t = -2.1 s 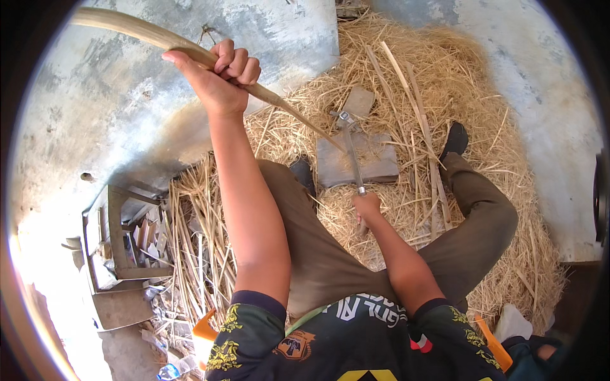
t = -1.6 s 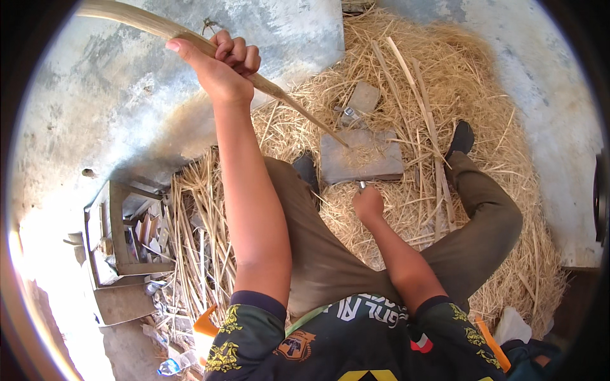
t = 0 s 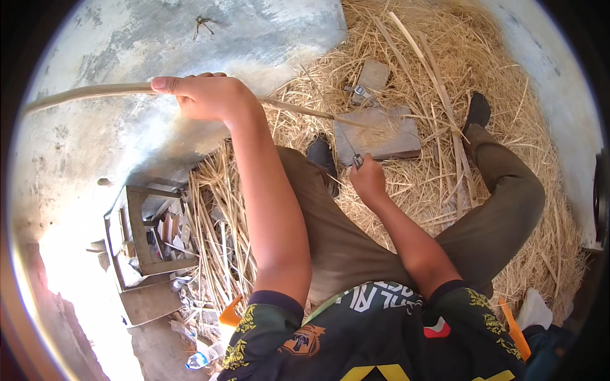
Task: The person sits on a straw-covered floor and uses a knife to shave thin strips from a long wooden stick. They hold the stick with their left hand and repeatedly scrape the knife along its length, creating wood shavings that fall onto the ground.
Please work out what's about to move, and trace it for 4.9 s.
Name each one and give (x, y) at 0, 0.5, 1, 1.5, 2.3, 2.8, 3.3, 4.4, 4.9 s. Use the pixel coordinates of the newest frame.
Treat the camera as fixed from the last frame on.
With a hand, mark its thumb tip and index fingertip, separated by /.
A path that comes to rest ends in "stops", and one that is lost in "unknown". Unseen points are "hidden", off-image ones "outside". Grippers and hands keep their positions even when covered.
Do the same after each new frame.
long-bladed knife: (347, 139) (361, 135) (353, 137) (346, 135) (363, 139) (364, 140) (372, 144) (331, 116) (322, 115)
left hand: (152, 93)/(199, 96) (155, 88)/(203, 91) (155, 87)/(203, 89) (155, 91)/(200, 93) (154, 92)/(201, 95) (155, 93)/(201, 89) (157, 85)/(201, 91) (153, 85)/(206, 75) (151, 93)/(199, 82)
right hand: (356, 165)/(363, 165) (361, 168)/(368, 169) (354, 167)/(361, 169) (354, 165)/(360, 162) (364, 171)/(370, 169) (368, 169)/(374, 168) (373, 172)/(377, 173) (355, 162)/(361, 161) (353, 163)/(358, 157)

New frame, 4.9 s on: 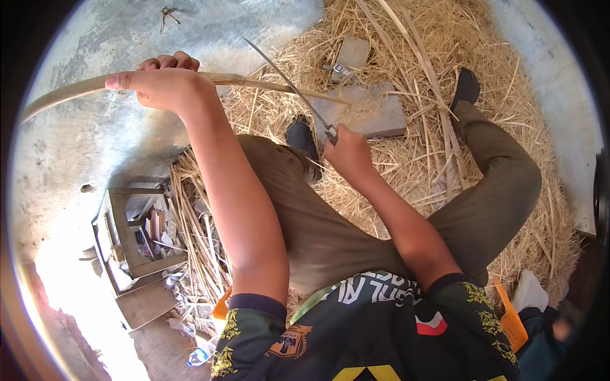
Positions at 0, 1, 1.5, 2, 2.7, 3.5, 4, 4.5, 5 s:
long-bladed knife: (298, 94) (334, 117) (333, 117) (340, 120) (358, 123) (354, 118) (355, 106) (354, 114) (353, 115)
left hand: (107, 94)/(156, 74) (110, 89)/(159, 82) (113, 89)/(161, 79) (113, 90)/(160, 82) (109, 96)/(154, 87) (108, 98)/(153, 87) (103, 88)/(155, 67) (106, 90)/(157, 74) (112, 81)/(159, 74)
right hand: (333, 143)/(339, 137) (346, 149)/(352, 147) (344, 147)/(349, 146) (345, 149)/(351, 150) (361, 152)/(366, 155) (357, 148)/(363, 152) (359, 144)/(364, 147) (358, 146)/(363, 148) (358, 150)/(363, 153)

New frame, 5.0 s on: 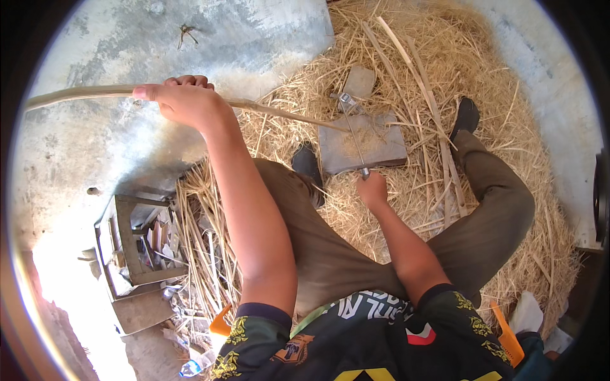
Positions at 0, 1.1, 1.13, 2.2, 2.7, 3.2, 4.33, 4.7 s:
long bamboo stick: (240, 103) (257, 83) (256, 82) (268, 104) (262, 100) (272, 97) (265, 100) (264, 97)
long-bladed knife: (356, 144) (360, 139) (361, 138) (354, 143) (322, 110) (350, 141) (303, 120) (326, 128)
left hand: (133, 98)/(178, 97) (170, 43)/(195, 50) (170, 44)/(194, 51) (164, 69)/(187, 72) (157, 76)/(193, 77) (163, 63)/(197, 74) (140, 89)/(193, 80) (144, 81)/(198, 73)
right hand: (359, 178)/(364, 181) (364, 175)/(369, 179) (365, 173)/(370, 177) (353, 171)/(356, 175) (336, 159)/(342, 166) (347, 172)/(352, 178) (324, 159)/(329, 160) (337, 163)/(342, 164)

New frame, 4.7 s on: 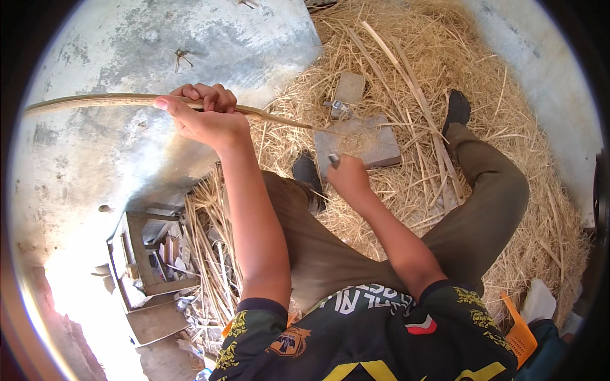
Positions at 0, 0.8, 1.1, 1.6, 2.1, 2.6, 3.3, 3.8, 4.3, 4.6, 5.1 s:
long-bladed knife: (319, 133) (337, 137) (335, 150) (346, 153) (343, 145) (334, 130) (314, 115) (336, 138) (357, 145) (320, 118) (310, 131)
left hand: (148, 107)/(194, 96) (147, 106)/(192, 96) (147, 108)/(191, 98) (147, 105)/(190, 96) (152, 97)/(185, 99) (159, 99)/(189, 102) (164, 89)/(195, 96) (156, 100)/(187, 105) (148, 94)/(186, 108) (170, 78)/(191, 111) (170, 96)/(200, 118)
right hand: (332, 165)/(337, 166) (349, 174)/(354, 171) (341, 175)/(346, 173) (350, 179)/(355, 177) (348, 178)/(353, 179) (337, 168)/(341, 173) (335, 166)/(340, 167) (346, 171)/(352, 172) (361, 182)/(362, 187) (333, 163)/(339, 169) (322, 164)/(331, 168)

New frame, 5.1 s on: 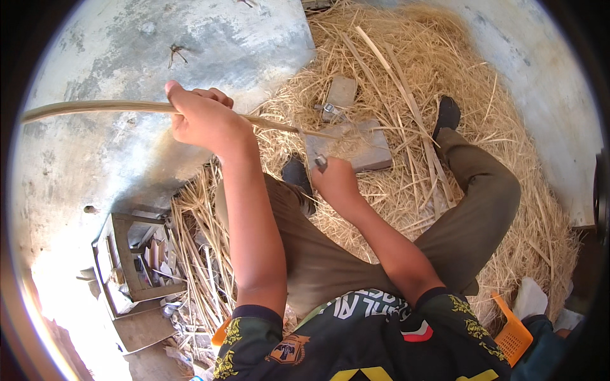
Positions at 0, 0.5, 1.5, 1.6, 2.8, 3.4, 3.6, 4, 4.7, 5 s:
long bamboo stick: (255, 120) (265, 115) (262, 108) (261, 108) (253, 115) (253, 116) (255, 118) (258, 116) (266, 113) (265, 112)
long-bladed knife: (304, 133) (304, 131) (317, 127) (317, 127) (310, 137) (333, 146) (283, 122) (306, 131) (347, 156) (334, 147)
left hand: (168, 86)/(199, 111) (181, 74)/(201, 101) (200, 60)/(197, 100) (198, 61)/(196, 101) (185, 79)/(196, 96) (184, 87)/(197, 106) (176, 90)/(198, 105) (172, 86)/(202, 97) (182, 74)/(211, 87) (181, 73)/(208, 86)
right hand: (315, 168)/(324, 171) (318, 165)/(324, 169) (327, 166)/(332, 172) (326, 167)/(332, 172) (327, 168)/(332, 168) (339, 176)/(345, 176) (315, 166)/(320, 168) (329, 167)/(334, 166) (350, 182)/(356, 185) (341, 178)/(347, 180)

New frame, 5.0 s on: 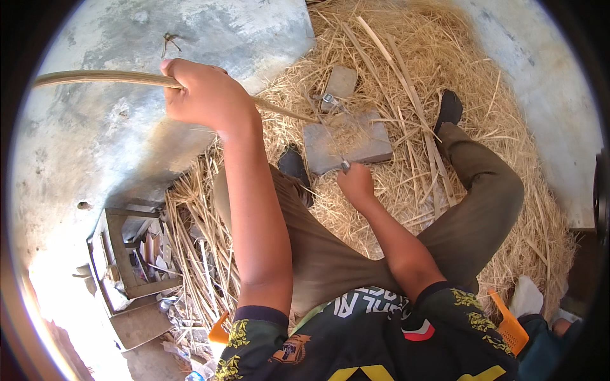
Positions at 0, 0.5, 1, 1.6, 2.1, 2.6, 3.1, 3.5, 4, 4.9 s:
long bamboo stick: (261, 103) (259, 97) (256, 83) (260, 92) (256, 86) (256, 85) (255, 85) (256, 83) (257, 86) (250, 85)
long-bladed knife: (333, 139) (342, 142) (334, 132) (340, 138) (343, 143) (330, 138) (341, 124) (336, 127) (337, 131) (344, 147)
left hand: (171, 62)/(200, 75) (174, 53)/(200, 70) (203, 27)/(196, 66) (203, 37)/(201, 78) (198, 31)/(198, 68) (200, 28)/(195, 64) (197, 29)/(192, 67) (204, 27)/(196, 67) (200, 27)/(197, 69) (197, 28)/(196, 65)
right hand: (339, 172)/(345, 173) (351, 182)/(355, 186) (340, 161)/(344, 165) (343, 169)/(349, 171) (345, 172)/(351, 171) (340, 169)/(345, 170) (342, 161)/(345, 165) (347, 164)/(351, 169) (350, 166)/(354, 171) (347, 173)/(352, 177)

